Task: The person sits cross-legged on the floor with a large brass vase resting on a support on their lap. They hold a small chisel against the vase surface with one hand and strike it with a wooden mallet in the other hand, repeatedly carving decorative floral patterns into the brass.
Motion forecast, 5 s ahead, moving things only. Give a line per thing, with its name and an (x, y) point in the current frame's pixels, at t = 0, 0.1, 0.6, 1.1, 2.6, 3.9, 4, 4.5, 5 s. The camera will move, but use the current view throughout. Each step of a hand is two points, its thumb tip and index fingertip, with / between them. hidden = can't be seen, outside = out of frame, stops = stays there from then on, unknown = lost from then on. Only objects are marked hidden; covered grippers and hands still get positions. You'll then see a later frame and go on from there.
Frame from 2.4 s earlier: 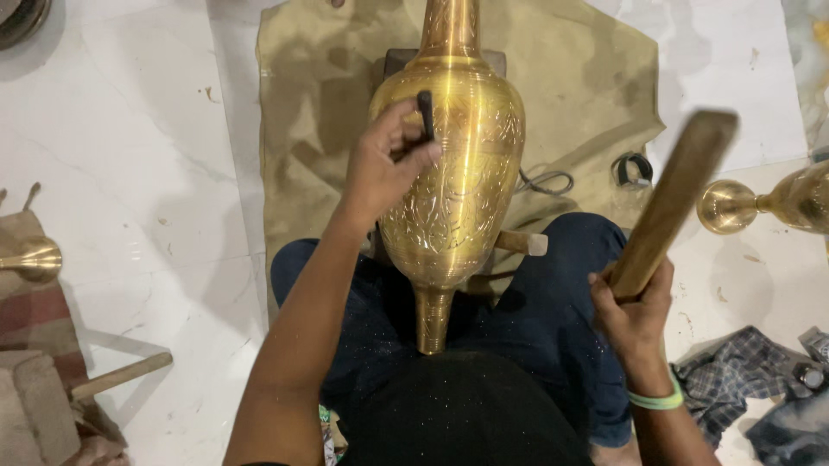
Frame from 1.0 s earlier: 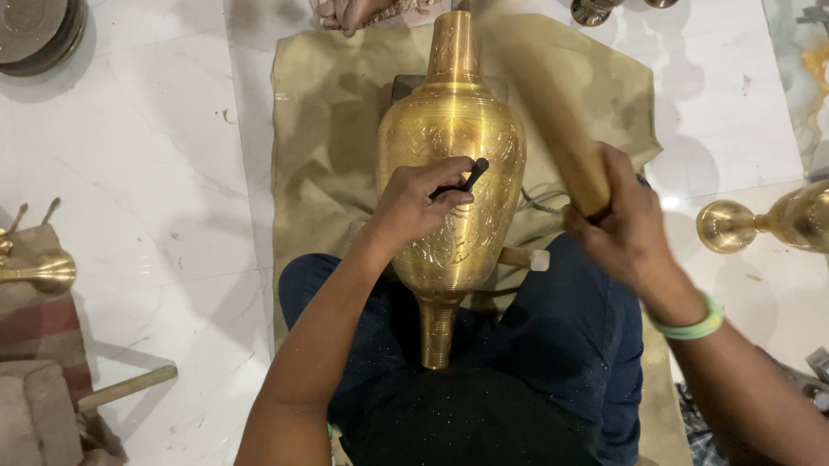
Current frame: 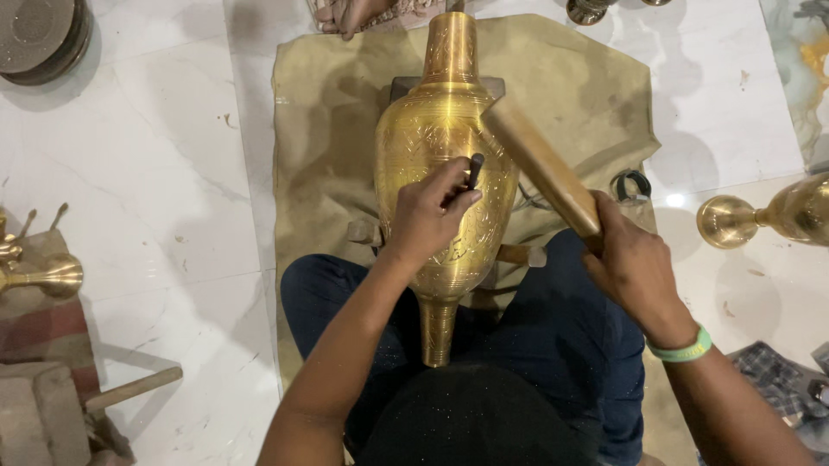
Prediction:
small dark metal chisel: (473, 173) (474, 176) (470, 173) (470, 170) (471, 151) (475, 154) (477, 151) (480, 151) (485, 151)
wooden stick mallet: (549, 177) (541, 166) (504, 154) (518, 128) (594, 106) (540, 149) (534, 142) (540, 112) (542, 116)
left hand: (479, 194)/(467, 160) (480, 192)/(470, 160) (475, 191)/(465, 157) (475, 188)/(467, 153) (485, 155)/(465, 130) (486, 160)/(473, 131) (487, 159)/(474, 128) (487, 164)/(479, 136) (490, 165)/(483, 134)
right hand: (586, 251)/(594, 188) (580, 237)/(587, 176) (582, 215)/(563, 156) (579, 220)/(575, 137) (600, 182)/(637, 111) (590, 214)/(590, 135) (589, 212)/(585, 136) (592, 195)/(577, 135) (586, 196)/(587, 121)

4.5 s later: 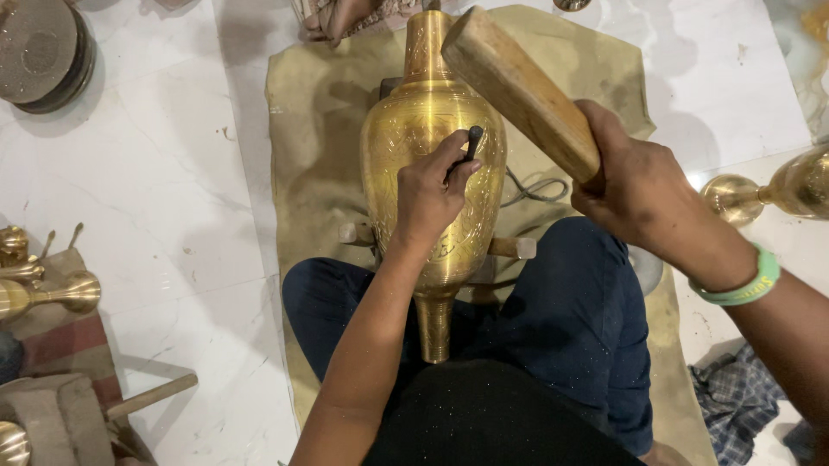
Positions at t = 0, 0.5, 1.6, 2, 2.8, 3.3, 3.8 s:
small dark metal chisel: (471, 146) (475, 146) (483, 151) (485, 151) (493, 152) stops
wooden stick mallet: (528, 104) (529, 107) (575, 131) (575, 156) (596, 170) (573, 182) (605, 176)
left hand: (479, 159)/(469, 132) (482, 159)/(473, 130) (486, 168)/(481, 136) (487, 171)/(486, 136) (492, 172)/(497, 136) (490, 176)/(498, 139) (490, 175)/(500, 142)
right hand: (587, 184)/(567, 124) (579, 185)/(574, 109) (605, 220)/(599, 142) (605, 231)/(603, 155) (601, 239)/(623, 170) (590, 248)/(612, 182) (588, 256)/(605, 190)

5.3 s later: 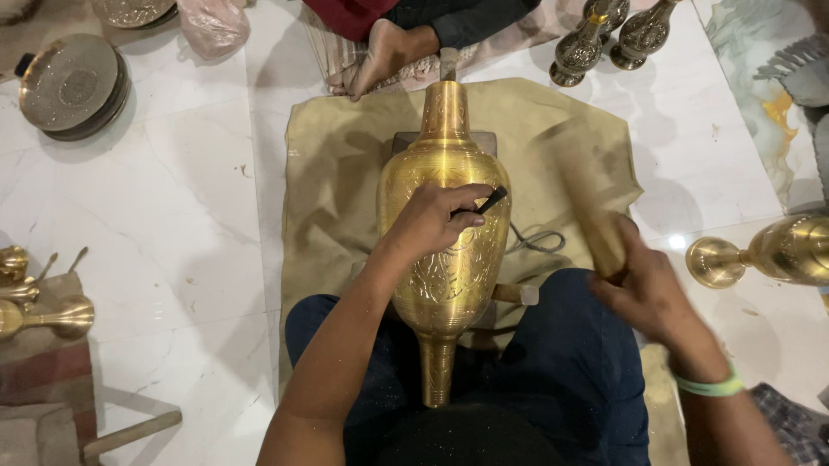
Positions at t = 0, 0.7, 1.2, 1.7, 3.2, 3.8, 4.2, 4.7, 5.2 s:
small dark metal chisel: (488, 205) (482, 200) (477, 199) (473, 198) (462, 202) (458, 197) stops
wooden stick mallet: (586, 202) (600, 186) (567, 195) (555, 195) (530, 198) (522, 168) (505, 180) (492, 157) (480, 163)
left hand: (484, 221)/(490, 190) (479, 219)/(481, 188) (478, 217)/(476, 186) (475, 216)/(470, 184) (468, 215)/(459, 182) (463, 215)/(454, 186) stops
right hand: (593, 282)/(594, 215) (597, 268)/(601, 201) (596, 261)/(598, 187) (597, 257)/(591, 179) (593, 245)/(569, 169) (582, 239)/(558, 171) (569, 231)/(539, 164) (566, 217)/(536, 162) (550, 219)/(521, 156)

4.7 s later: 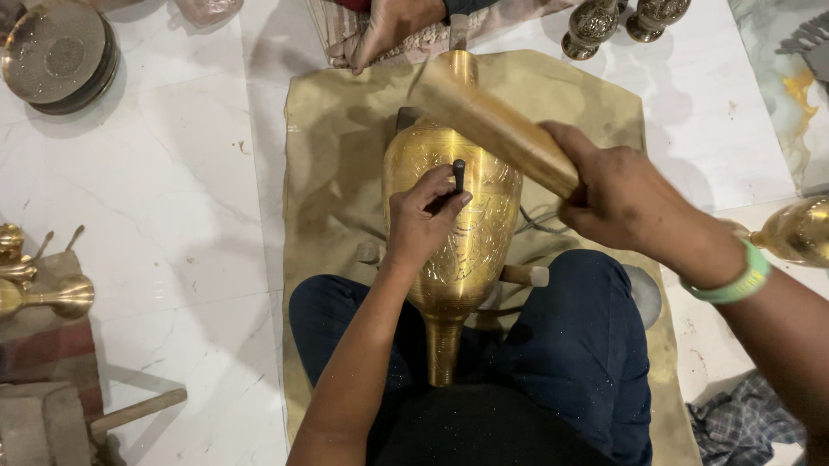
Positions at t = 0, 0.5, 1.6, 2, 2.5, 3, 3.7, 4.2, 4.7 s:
small dark metal chisel: (459, 180) (459, 177) (454, 183) (453, 184) (453, 187) (452, 186) (450, 184) (486, 168) (489, 170)
wooden stick mallet: (501, 135) (488, 140) (483, 126) (480, 149) (476, 126) (484, 155) (533, 171) (598, 238) (538, 150)
left hand: (468, 194)/(454, 164) (468, 193)/(455, 161) (464, 198)/(449, 168) (464, 199)/(449, 169) (465, 199)/(450, 169) (467, 197)/(450, 165) (466, 195)/(450, 159) (494, 179)/(488, 145) (499, 176)/(495, 142)
right hand: (576, 198)/(547, 140) (560, 199)/(532, 133) (570, 199)/(536, 131) (563, 194)/(522, 134) (557, 198)/(523, 132) (553, 198)/(517, 130) (588, 220)/(566, 152) (544, 277)/(579, 240) (606, 199)/(598, 131)

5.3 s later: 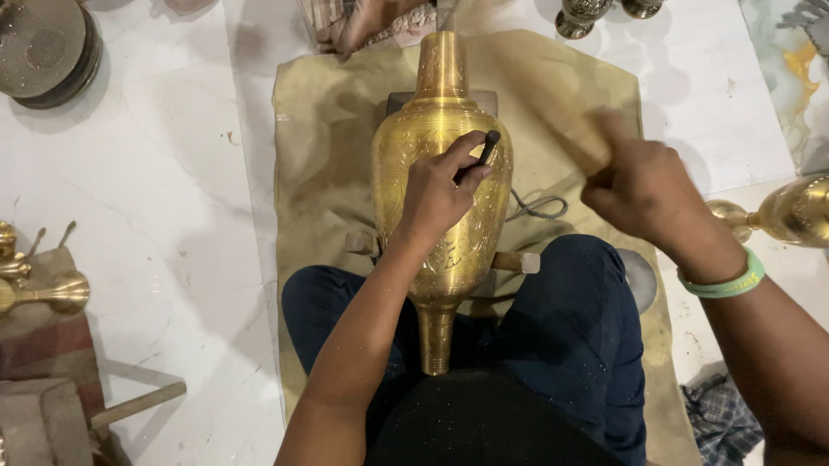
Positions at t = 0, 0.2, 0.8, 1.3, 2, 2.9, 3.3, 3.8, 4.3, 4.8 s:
small dark metal chisel: (486, 151) (487, 149) (486, 151) (488, 151) (449, 136) (491, 157) (491, 156) (496, 156) stops
wooden stick mallet: (544, 93) (549, 83) (564, 76) (565, 92) (543, 175) (603, 104) (535, 139) (562, 113) (627, 90) (619, 92)
left hand: (494, 162)/(490, 125) (494, 161)/(491, 125) (495, 164)/(488, 130) (493, 162)/(490, 128) (469, 149)/(454, 107) (499, 175)/(494, 137) (499, 174)/(496, 137) (501, 176)/(501, 136) stops
right hand: (580, 183)/(586, 112) (583, 180)/(583, 105) (594, 176)/(586, 106) (582, 180)/(590, 105) (580, 237)/(580, 172) (580, 194)/(618, 126) (596, 210)/(583, 142) (596, 201)/(608, 128) (587, 186)/(621, 119) (589, 193)/(617, 126)

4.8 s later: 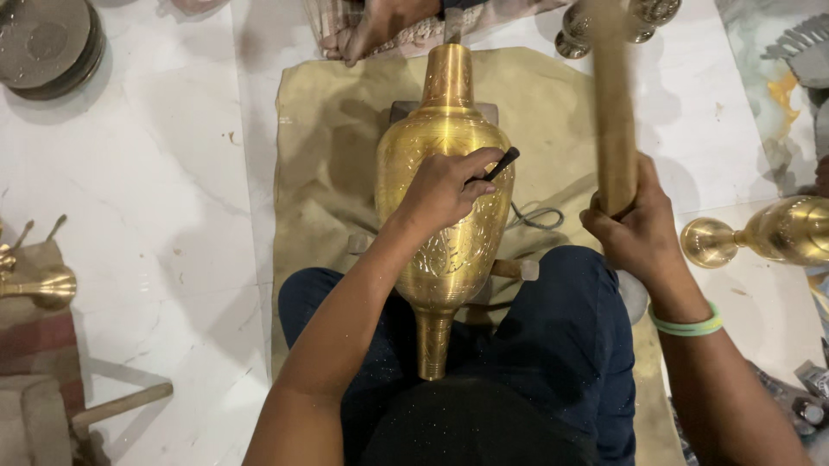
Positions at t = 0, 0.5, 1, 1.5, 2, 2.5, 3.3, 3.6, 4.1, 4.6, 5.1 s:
wooden stick mallet: (614, 110) (593, 113) (551, 153) (546, 159) (592, 136) (578, 153) (593, 151) (569, 161) (554, 172) (567, 159) (587, 147)
right hand: (583, 206)/(611, 142) (583, 217)/(606, 151) (594, 236)/(591, 171) (597, 230)/(591, 172) (589, 237)/(610, 173) (594, 242)/(621, 175) (583, 249)/(609, 183) (586, 247)/(608, 183) (588, 257)/(591, 190) (579, 253)/(600, 187) (581, 235)/(609, 166)

